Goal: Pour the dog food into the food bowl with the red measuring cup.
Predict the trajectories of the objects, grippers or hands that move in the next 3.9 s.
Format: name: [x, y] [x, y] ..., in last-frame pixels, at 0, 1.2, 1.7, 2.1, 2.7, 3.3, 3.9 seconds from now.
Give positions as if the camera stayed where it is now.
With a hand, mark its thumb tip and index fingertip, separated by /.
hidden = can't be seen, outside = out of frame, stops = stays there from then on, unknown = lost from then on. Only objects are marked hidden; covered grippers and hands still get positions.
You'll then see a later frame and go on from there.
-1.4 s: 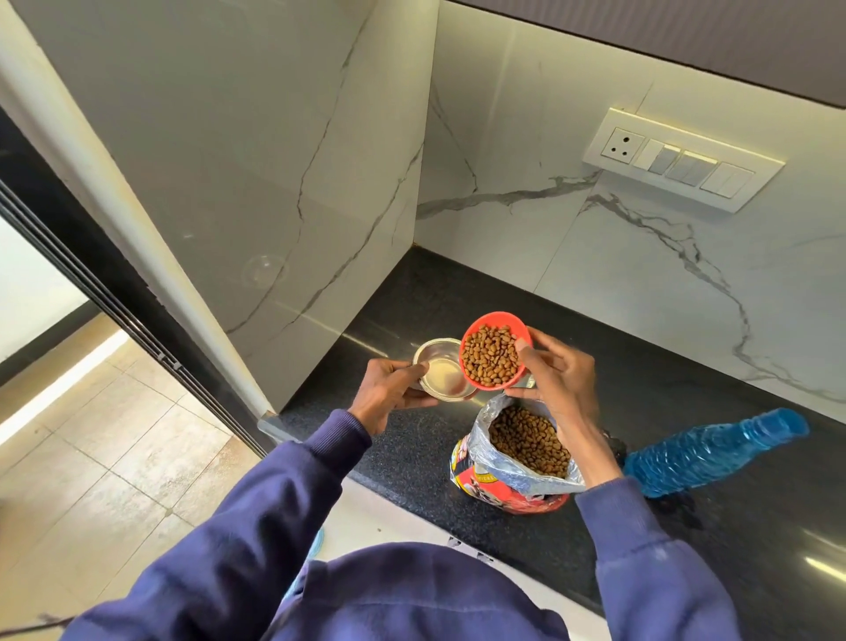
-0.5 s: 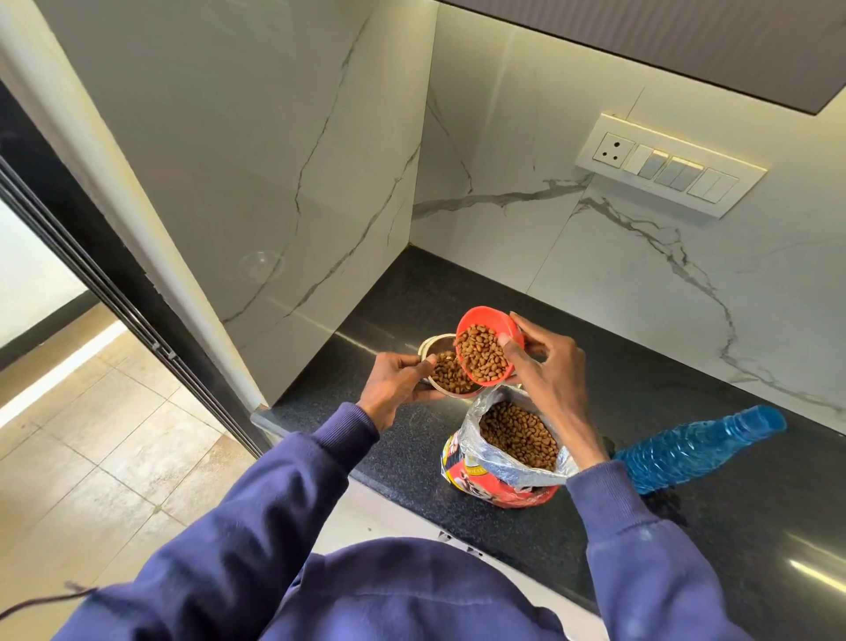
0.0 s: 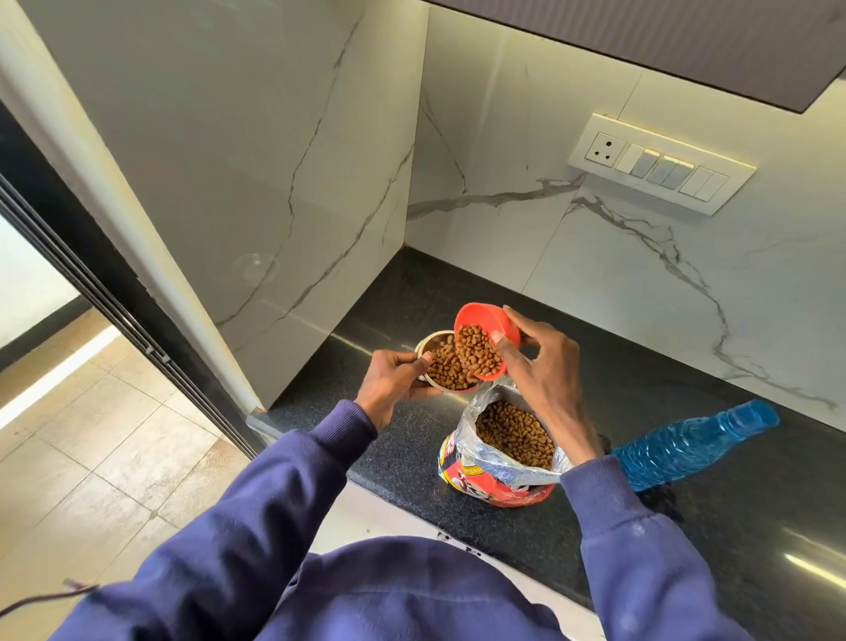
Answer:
red plastic measuring cup: [485, 341] [485, 330] [480, 323] [475, 319] [517, 340] [554, 365] [579, 387]
small steel pet bowl: [449, 363] [457, 360] [456, 358] [455, 359] [412, 369] [388, 385] [394, 389]
left hand: [430, 362]/[437, 366] [433, 361]/[439, 363] [432, 360]/[439, 362] [429, 361]/[436, 362] [390, 375]/[397, 374] [376, 394]/[364, 394] [427, 350]/[419, 348]
right hand: [496, 337]/[511, 307] [497, 335]/[510, 299] [490, 336]/[502, 295] [487, 347]/[499, 300] [542, 345]/[546, 335] [578, 371]/[584, 362] [608, 396]/[611, 387]

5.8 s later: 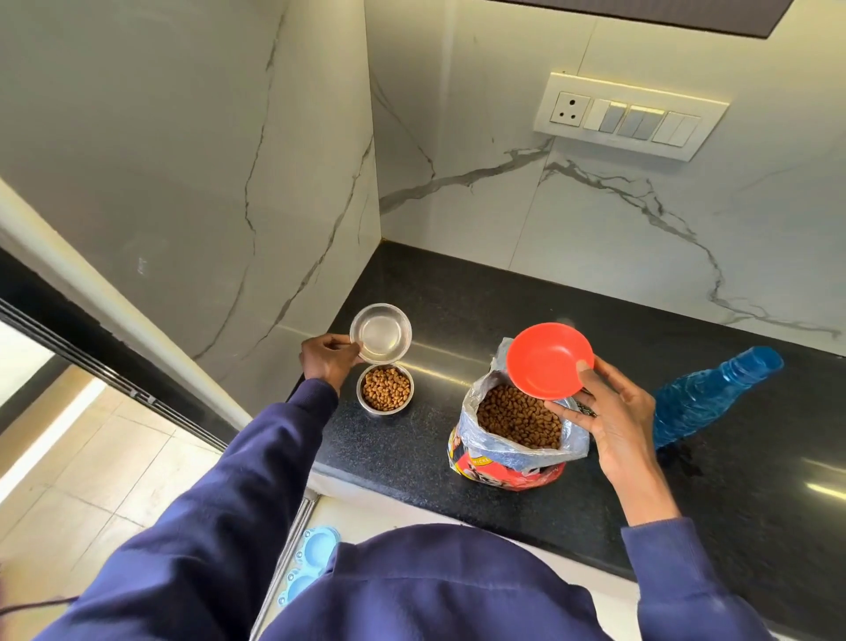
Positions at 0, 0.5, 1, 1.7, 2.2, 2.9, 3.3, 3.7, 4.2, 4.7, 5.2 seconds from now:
red plastic measuring cup: [550, 361] [551, 375] [568, 379] [544, 398] [508, 408] [554, 376] [477, 321] [449, 316] [448, 314] [450, 310] [479, 318]
small steel pet bowl: [385, 389] [385, 389] [385, 389] [392, 386] [391, 393] [400, 369] [420, 356] [423, 351] [423, 349] [425, 345] [406, 350]
small steel pet bowl: [381, 333] [436, 343] [456, 355] stops
left hand: [361, 348]/[356, 345] [418, 343]/[412, 339] [425, 337]/[419, 334] [373, 400]/[367, 390] [375, 410]/[368, 401] [376, 379]/[371, 369] [394, 363]/[393, 354] [397, 356]/[396, 347] [398, 355]/[397, 346] [398, 354]/[397, 345] [380, 361]/[378, 351]
right hand: [578, 368]/[581, 356] [581, 384]/[586, 371] [599, 385]/[602, 374] [560, 397]/[568, 362] [502, 415]/[520, 382] [582, 376]/[580, 359] [499, 320]/[504, 295] [458, 310]/[472, 274] [454, 312]/[469, 270] [455, 305]/[470, 266] [505, 316]/[506, 301]

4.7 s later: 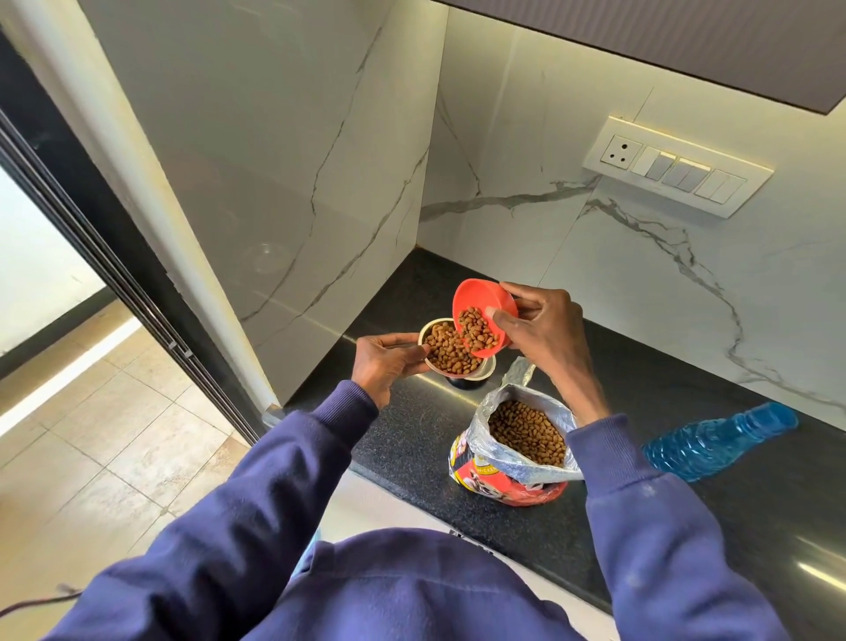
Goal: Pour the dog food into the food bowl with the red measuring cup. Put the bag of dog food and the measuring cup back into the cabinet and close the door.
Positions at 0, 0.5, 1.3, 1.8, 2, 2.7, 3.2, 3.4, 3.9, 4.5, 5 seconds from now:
red plastic measuring cup: [484, 317] [508, 330] [566, 390] [560, 407] [561, 412] [570, 411] [562, 401] [582, 392] [697, 346] outside outside
small steel pet bowl: [452, 348] [431, 349] [406, 366] stops
left hand: [425, 352]/[426, 343] [405, 356]/[405, 346] [392, 376]/[379, 371] [384, 389]/[383, 387] [414, 403]/[419, 399] [474, 415]/[481, 427] [467, 400]/[475, 407] [493, 410]/[488, 408] [618, 281]/[647, 247] outside outside
right hand: [490, 313]/[509, 279] [535, 332]/[536, 318] [596, 395]/[598, 376] [586, 415]/[600, 388] [581, 418]/[600, 389] [592, 414]/[607, 381] [567, 441]/[581, 391] [579, 431]/[606, 386] [764, 350]/[760, 330] outside outside

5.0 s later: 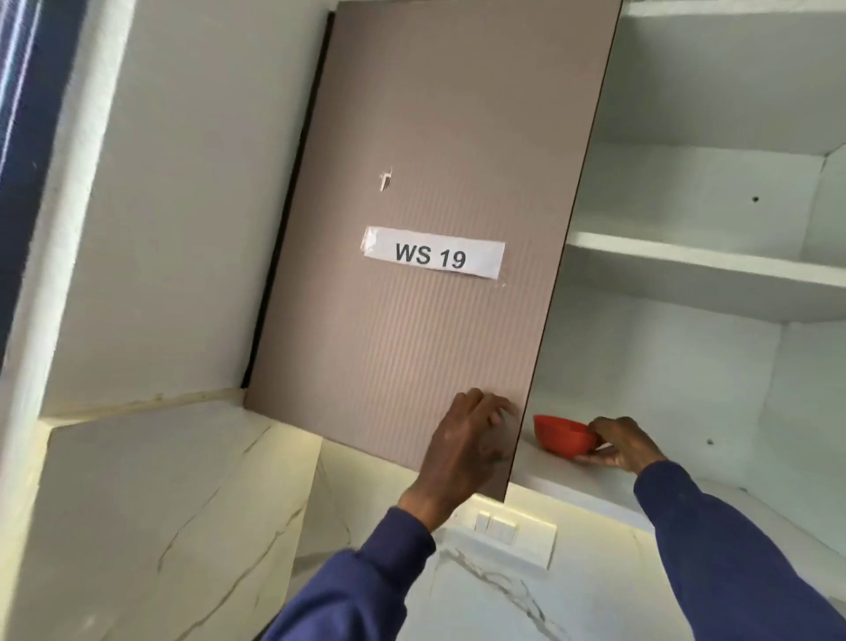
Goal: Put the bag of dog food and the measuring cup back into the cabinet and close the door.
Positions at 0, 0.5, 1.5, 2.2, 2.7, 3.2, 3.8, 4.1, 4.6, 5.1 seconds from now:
left hand: [503, 456]/[510, 410] [452, 503]/[446, 473] outside outside outside outside outside outside outside outside
right hand: [592, 436]/[591, 438] [627, 421]/[616, 421] outside outside outside outside outside outside outside outside

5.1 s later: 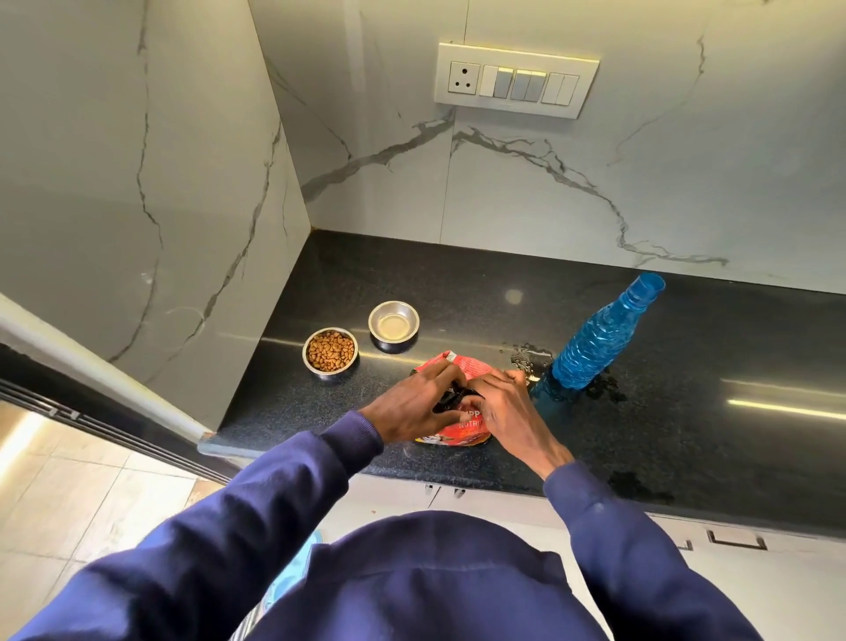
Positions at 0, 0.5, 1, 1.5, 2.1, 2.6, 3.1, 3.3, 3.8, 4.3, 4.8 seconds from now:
red dog food bag: [456, 402] [451, 402] [451, 400] [449, 396] [447, 388] [521, 253] outside outside outside outside outside
left hand: [470, 416]/[464, 385] [448, 380]/[443, 391] [445, 384]/[427, 369] [434, 377]/[424, 362] [421, 350]/[428, 366] [445, 140]/[482, 201] outside outside outside outside outside
right hand: [469, 397]/[464, 391] [477, 379]/[475, 391] [481, 401]/[472, 380] [458, 445]/[466, 373] [458, 392]/[467, 352] [581, 204]/[589, 169] unknown

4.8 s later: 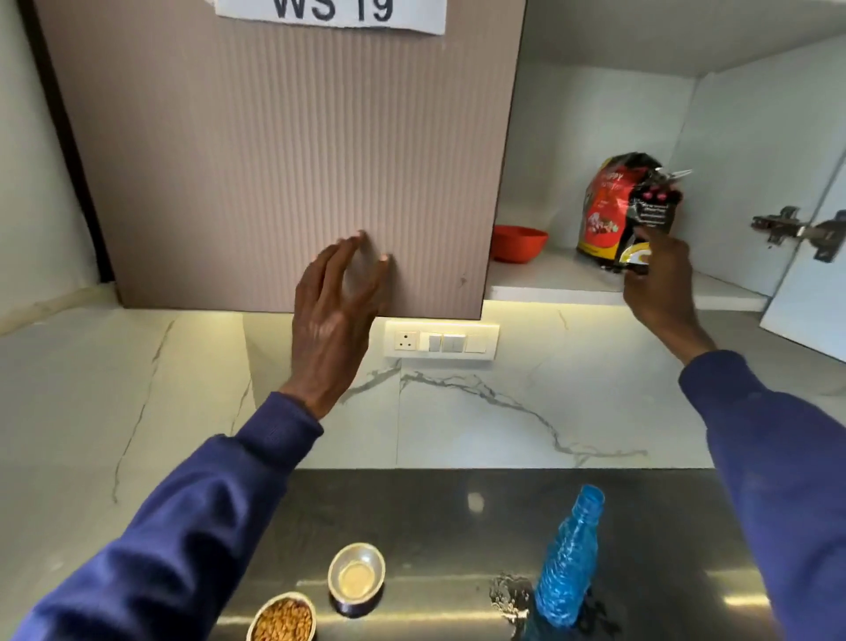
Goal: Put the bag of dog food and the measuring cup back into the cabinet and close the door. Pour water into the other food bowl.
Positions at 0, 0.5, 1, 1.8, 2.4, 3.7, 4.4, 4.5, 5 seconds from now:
small steel pet bowl: [356, 575] [356, 575] [356, 575] [356, 575] [356, 575] [356, 575] [357, 570] [357, 570] [378, 588]
blue plastic water bottle: [570, 562] [570, 562] [570, 562] [570, 562] [570, 562] [570, 562] [570, 553] [566, 551] [524, 577]
brown cabinet door with instruction sheet: [813, 278] [813, 278] [813, 278] outside [764, 36] [570, 299] stops
left hand: [371, 304]/[377, 258] [422, 311]/[450, 265] [556, 340]/[582, 268] [602, 354]/[613, 283] [436, 289]/[435, 205] [395, 572]/[396, 569] [360, 581]/[353, 598] [359, 579]/[351, 594] [374, 610]/[363, 606]
right hand: [638, 280]/[636, 237] [685, 322]/[692, 249] outside outside [513, 315]/[587, 191] [504, 560]/[492, 535] [557, 508]/[572, 500] [554, 502]/[564, 507] [508, 515]/[515, 530]

